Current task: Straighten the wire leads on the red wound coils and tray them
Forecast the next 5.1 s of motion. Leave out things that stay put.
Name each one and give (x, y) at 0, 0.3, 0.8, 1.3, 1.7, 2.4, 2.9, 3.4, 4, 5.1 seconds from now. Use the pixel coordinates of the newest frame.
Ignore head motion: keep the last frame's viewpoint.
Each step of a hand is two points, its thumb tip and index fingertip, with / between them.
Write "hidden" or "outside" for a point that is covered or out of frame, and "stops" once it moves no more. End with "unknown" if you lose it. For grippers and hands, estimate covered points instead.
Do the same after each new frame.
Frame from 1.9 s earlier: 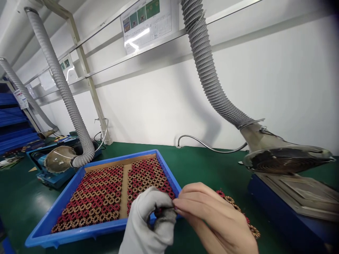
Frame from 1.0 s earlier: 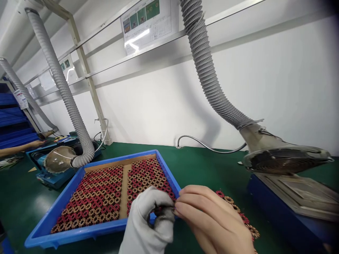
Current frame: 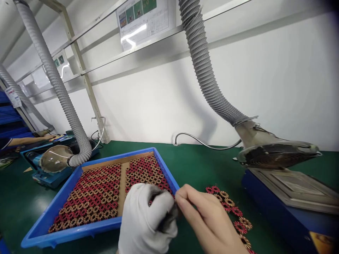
red wound stator coil: (159, 209) (161, 207) (150, 205) (158, 190) (152, 200) (155, 198) (153, 199) (158, 196) (157, 202) (151, 193)
left hand: (160, 206)/(171, 205) (157, 206)/(168, 208) (161, 210)/(167, 207) (155, 184)/(155, 175) (147, 188)/(145, 187) (143, 180)/(144, 181) (135, 180)/(134, 180) (151, 188)/(154, 191) (158, 215)/(168, 204) (154, 195)/(156, 186)
right hand: (175, 196)/(182, 219) (177, 197)/(177, 208) (199, 181)/(197, 192) (157, 194)/(157, 179) (158, 198)/(153, 186) (159, 197)/(156, 187) (158, 197)/(153, 187) (163, 191)/(159, 182) (150, 210)/(152, 185) (156, 193)/(155, 181)

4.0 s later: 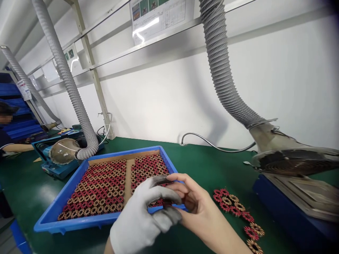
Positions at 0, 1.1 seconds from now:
red wound stator coil: (171, 200) (165, 191)
left hand: (172, 213)/(184, 203) (167, 193)/(171, 184)
right hand: (163, 208)/(164, 182) (170, 191)/(168, 179)

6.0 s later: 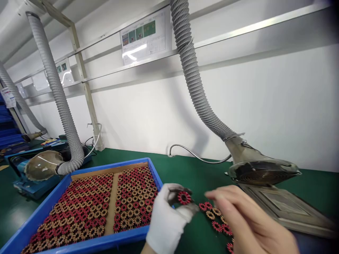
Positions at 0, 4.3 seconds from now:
red wound stator coil: (184, 198) (164, 211)
left hand: (197, 209)/(186, 193) (159, 203)/(164, 207)

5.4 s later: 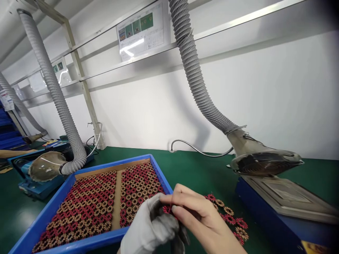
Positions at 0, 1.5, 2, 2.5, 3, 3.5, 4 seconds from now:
red wound stator coil: (168, 210) (170, 211) (170, 209) (169, 211) (166, 218) (168, 212) (171, 213)
left hand: (183, 213)/(176, 210) (166, 201)/(168, 202) (166, 200)/(171, 203) (179, 219)/(176, 199) (175, 226)/(170, 215) (185, 223)/(167, 204) (165, 207)/(174, 209)
right hand: (173, 202)/(164, 208) (171, 197)/(175, 214) (174, 192)/(177, 211) (173, 202)/(176, 219) (174, 203)/(178, 220) (174, 203)/(178, 224) (174, 205)/(176, 224)

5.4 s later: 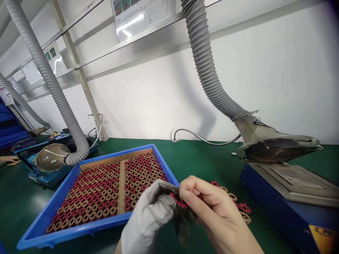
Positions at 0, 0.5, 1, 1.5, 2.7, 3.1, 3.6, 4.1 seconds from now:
red wound stator coil: (179, 201) (166, 197) (187, 216) (179, 207) (161, 206) (162, 208) (163, 210) (164, 212)
left hand: (176, 192)/(179, 199) (168, 209)/(172, 193) (208, 235)/(188, 212) (183, 197)/(182, 204) (161, 205)/(172, 205) (161, 208)/(173, 203) (163, 210)/(175, 204) (161, 210)/(173, 212)
right hand: (182, 186)/(185, 208) (179, 204)/(193, 229) (196, 191)/(192, 212) (175, 199)/(172, 212) (183, 199)/(172, 200) (182, 185)/(190, 215) (180, 193)/(185, 215) (181, 200)/(177, 213)

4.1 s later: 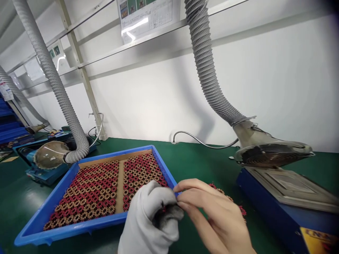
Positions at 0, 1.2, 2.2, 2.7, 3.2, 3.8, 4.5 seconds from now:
red wound stator coil: (165, 210) (161, 201) (161, 203) (161, 204) (163, 199) (165, 206) (161, 200)
left hand: (161, 208)/(174, 209) (156, 205)/(168, 204) (161, 202)/(174, 201) (160, 203)/(173, 202) (164, 204)/(169, 200) (161, 201)/(173, 202) (173, 212)/(178, 207)
right hand: (181, 198)/(178, 210) (177, 198)/(169, 199) (178, 191)/(186, 212) (178, 196)/(172, 205) (175, 194)/(170, 197) (181, 185)/(190, 212) (196, 177)/(196, 189)

